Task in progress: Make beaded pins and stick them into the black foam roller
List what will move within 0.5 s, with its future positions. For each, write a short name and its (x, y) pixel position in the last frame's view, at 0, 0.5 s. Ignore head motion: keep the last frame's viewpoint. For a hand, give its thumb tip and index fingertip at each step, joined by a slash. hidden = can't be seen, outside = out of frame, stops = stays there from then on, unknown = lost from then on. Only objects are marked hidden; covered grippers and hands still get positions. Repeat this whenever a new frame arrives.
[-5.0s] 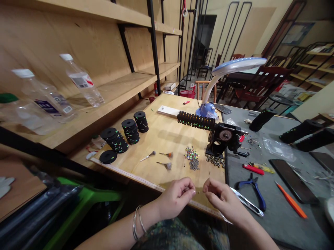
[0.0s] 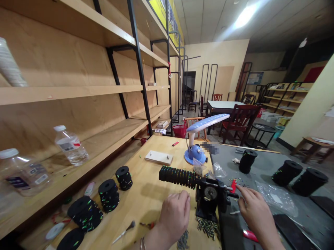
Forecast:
left hand: (187, 199)/(190, 206) (194, 188)/(193, 195)
right hand: (241, 197)/(235, 187) (237, 204)/(231, 198)

